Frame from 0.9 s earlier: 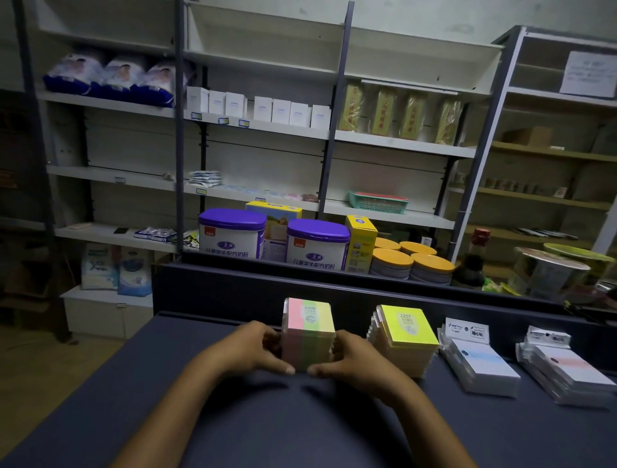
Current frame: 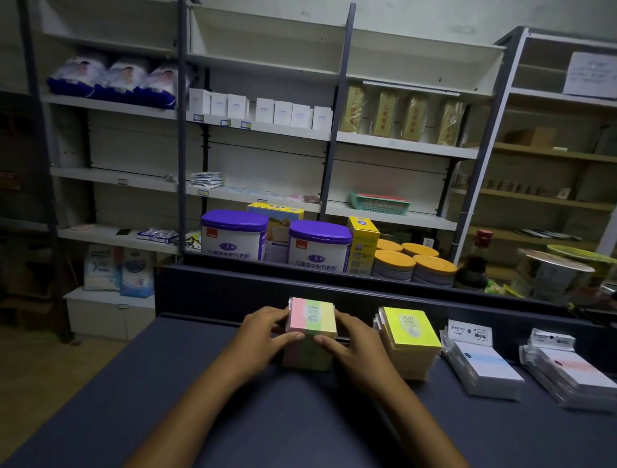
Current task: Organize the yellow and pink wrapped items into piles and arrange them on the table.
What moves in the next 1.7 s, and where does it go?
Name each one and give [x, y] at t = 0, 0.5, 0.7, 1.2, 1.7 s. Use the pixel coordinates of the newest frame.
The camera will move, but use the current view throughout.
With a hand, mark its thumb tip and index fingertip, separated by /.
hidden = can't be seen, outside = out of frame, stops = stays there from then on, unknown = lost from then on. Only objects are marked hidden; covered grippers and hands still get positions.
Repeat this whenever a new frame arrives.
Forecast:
left hand: [300, 333]/[297, 303] [299, 352]/[293, 318] [297, 366]/[294, 338] [294, 367]/[292, 340] [298, 358]/[278, 321]
right hand: [315, 333]/[323, 301] [315, 357]/[329, 321] [320, 369]/[326, 333] [320, 367]/[326, 339] [317, 368]/[328, 342]

